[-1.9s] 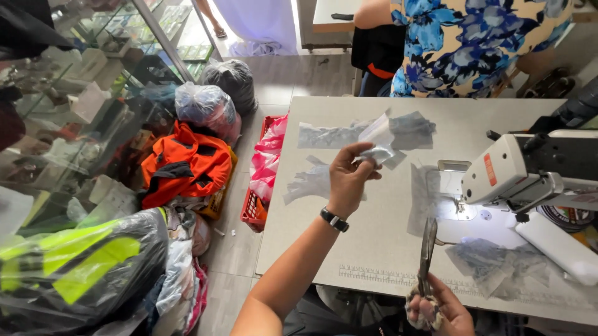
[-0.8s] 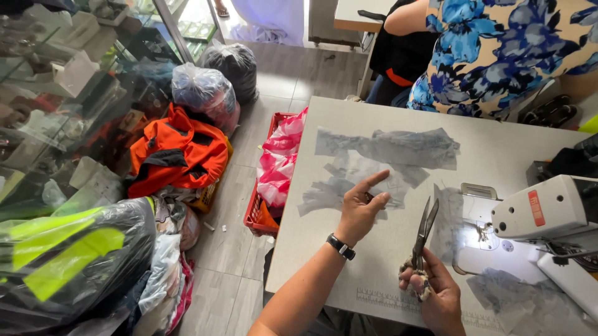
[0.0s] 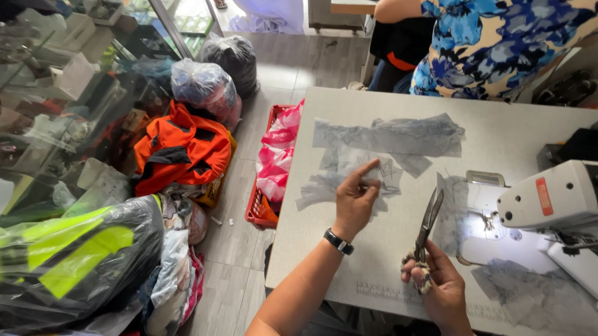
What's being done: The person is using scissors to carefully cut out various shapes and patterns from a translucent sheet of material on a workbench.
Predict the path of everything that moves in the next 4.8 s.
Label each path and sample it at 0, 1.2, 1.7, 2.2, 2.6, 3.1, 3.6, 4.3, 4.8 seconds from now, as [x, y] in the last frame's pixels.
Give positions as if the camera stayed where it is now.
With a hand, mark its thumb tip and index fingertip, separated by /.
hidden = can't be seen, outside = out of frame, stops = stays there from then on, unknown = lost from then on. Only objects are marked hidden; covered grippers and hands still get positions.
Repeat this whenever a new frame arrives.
metal scissors with cloth-wrapped handles: [421, 245] [428, 291] [435, 310] [429, 299] [430, 298] [431, 292] [429, 285] [429, 284] [426, 291]
translucent sheet with printed emblems: [366, 170] [403, 217] [399, 201] [415, 209] [422, 215] [420, 218] [417, 228] [418, 239] [416, 247]
left hand: [376, 185]/[376, 162] [403, 231]/[401, 205] [400, 239]/[419, 208] [412, 248]/[437, 221] [418, 253]/[442, 223] [418, 231]/[430, 211] [432, 248]/[432, 225] [432, 257]/[425, 232] [431, 263]/[423, 238]
right hand: [412, 269]/[420, 240] [427, 331]/[430, 280] outside/[425, 291] outside/[424, 287] outside/[429, 288] outside/[427, 281] [431, 326]/[424, 276] [420, 320]/[425, 279] [416, 319]/[423, 288]

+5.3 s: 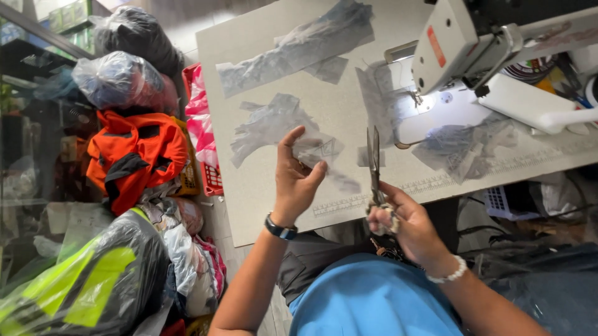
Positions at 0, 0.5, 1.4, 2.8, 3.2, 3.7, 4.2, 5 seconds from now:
metal scissors with cloth-wrapped handles: [376, 183] [362, 200] [354, 205] [343, 188] [354, 190] [364, 191] [372, 185] [405, 176]
translucent sheet with printed emblems: [318, 157] [287, 181] [297, 195] [319, 203] [312, 192] [298, 192] [293, 172] [285, 120]
small translucent emblem cutout: hidden hidden hidden [333, 153] [333, 153] [333, 153] [333, 153] [336, 175]
left hand: [324, 163]/[299, 129] [302, 188]/[289, 135] [299, 189]/[307, 148] [321, 189]/[298, 124] [319, 181]/[316, 144] [309, 185]/[328, 156] [297, 155]/[302, 131] [340, 229]/[339, 182]
right hand: [376, 213]/[374, 184] [383, 234]/[360, 193] [376, 238]/[350, 197] [355, 236]/[346, 198] [360, 224]/[353, 183] [373, 223]/[363, 182] [377, 212]/[372, 180] [410, 207]/[405, 174]

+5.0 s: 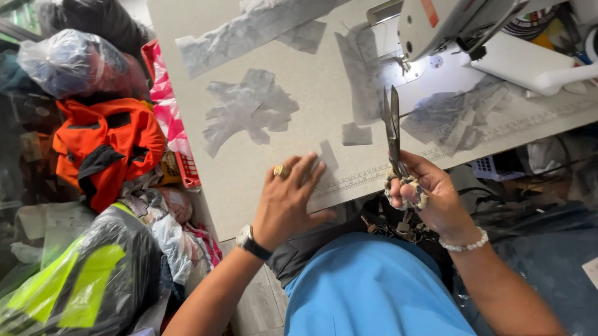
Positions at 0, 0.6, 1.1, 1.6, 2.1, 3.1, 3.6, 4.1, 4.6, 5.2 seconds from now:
metal scissors with cloth-wrapped handles: [394, 155] [363, 228] [355, 203] [377, 204] [520, 158] [478, 151] [517, 141] [508, 138] [432, 159] [405, 178]
translucent sheet with printed emblems and letter L: [361, 77] [361, 77] [361, 77] [361, 77] [361, 77] [361, 77] [361, 77] [368, 68] [353, 128] [318, 187]
small translucent emblem cutout: [320, 163] [305, 174] [320, 181] [328, 181] hidden hidden hidden hidden hidden hidden
left hand: [330, 215]/[325, 167] [305, 171]/[312, 176] [326, 176]/[327, 184] [319, 178]/[322, 182] [424, 125]/[448, 116] [358, 211]/[367, 201] [425, 135]/[435, 139] [394, 111]/[379, 60] [359, 164]/[339, 141] [290, 219]/[302, 200]
right hand: [401, 188]/[395, 152] [375, 260]/[362, 216] [363, 242]/[355, 197] [382, 247]/[379, 200] [485, 208]/[509, 158] [451, 183]/[487, 141] [484, 174]/[519, 136] [469, 179]/[502, 140] [414, 197]/[435, 155] [402, 208]/[406, 172]

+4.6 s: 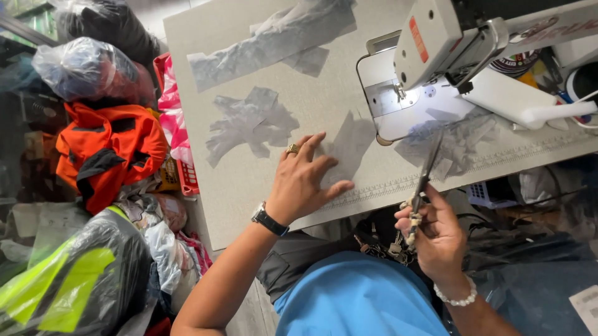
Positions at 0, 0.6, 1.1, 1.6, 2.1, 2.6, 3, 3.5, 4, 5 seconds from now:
metal scissors with cloth-wrapped handles: [421, 187] [395, 203] [354, 195] [327, 175] [339, 216] [326, 212] [328, 208] [324, 203] [326, 212] [326, 197]
translucent sheet with printed emblems and letter L: [348, 152] [311, 206] [329, 202] [312, 180] [251, 136] [263, 126] [272, 124] [283, 138] [283, 156] [299, 161]
left hand: [352, 187]/[334, 164] [282, 236]/[294, 219] [311, 241]/[316, 219] [299, 208]/[299, 186] [249, 173]/[231, 141] [279, 169]/[250, 132] [285, 171]/[260, 132] [294, 184]/[273, 148] [282, 178]/[272, 147] [306, 176]/[282, 153]
right hand: [403, 222]/[425, 183] [391, 232]/[397, 197] [341, 234]/[337, 190] [320, 215]/[325, 169] [345, 254]/[341, 207] [335, 257]/[325, 203] [341, 252]/[330, 206] [338, 247]/[326, 202] [339, 251]/[325, 207] [336, 245]/[327, 199]

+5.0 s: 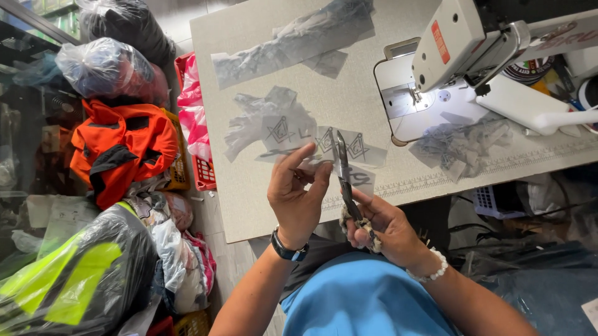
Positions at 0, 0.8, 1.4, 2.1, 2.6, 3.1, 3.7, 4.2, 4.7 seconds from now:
metal scissors with cloth-wrapped handles: [346, 189] [381, 182] [427, 173] [388, 200] [361, 203] [360, 201] [365, 197] [370, 188] [372, 183]
translucent sheet with printed emblems and letter L: [322, 152] [374, 147] [425, 142] [328, 153] [312, 173] [322, 170] [339, 181] [356, 178] [362, 183]
left hand: [330, 165]/[309, 142] [377, 166]/[356, 144] [424, 154]/[410, 132] [335, 159]/[333, 126] [319, 176]/[333, 140] [333, 175]/[344, 129] [350, 174]/[341, 115] [348, 159]/[345, 126] [352, 166]/[347, 134]
right hand: [355, 235]/[346, 191] [377, 211]/[378, 177] [414, 199]/[424, 174] [398, 236]/[392, 194] [379, 241]/[361, 197] [379, 245]/[361, 199] [376, 239]/[363, 194] [377, 227]/[369, 187] [376, 222]/[371, 182]

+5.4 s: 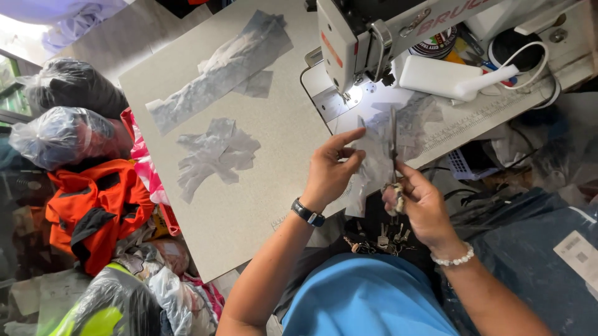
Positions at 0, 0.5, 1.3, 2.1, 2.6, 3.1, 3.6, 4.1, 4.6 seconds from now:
metal scissors with cloth-wrapped handles: [393, 162] [356, 186] [335, 185] [334, 189] [321, 221] [319, 232] [314, 239] [326, 228] [322, 233]
translucent sheet with printed emblems and letter L: [369, 168] [231, 159] [208, 165] stops
long translucent printed strip: [221, 78] [221, 78] [221, 78] [205, 85] [246, 146] [275, 175] [283, 177] [272, 185] [270, 193]
left hand: [361, 152]/[361, 130] [232, 151]/[221, 137] [200, 132]/[183, 117] [134, 120]/[130, 123] [214, 194]/[180, 170] [247, 249]/[245, 234] [264, 188]/[258, 158] [257, 202]/[262, 173] [251, 213]/[257, 188]
right hand: [386, 192]/[392, 164] [355, 212]/[356, 180] [336, 216]/[338, 179] [339, 216]/[336, 178] [336, 240]/[322, 214] [329, 253]/[319, 225] [329, 270]/[316, 233] [343, 265]/[327, 219] [341, 267]/[321, 225]

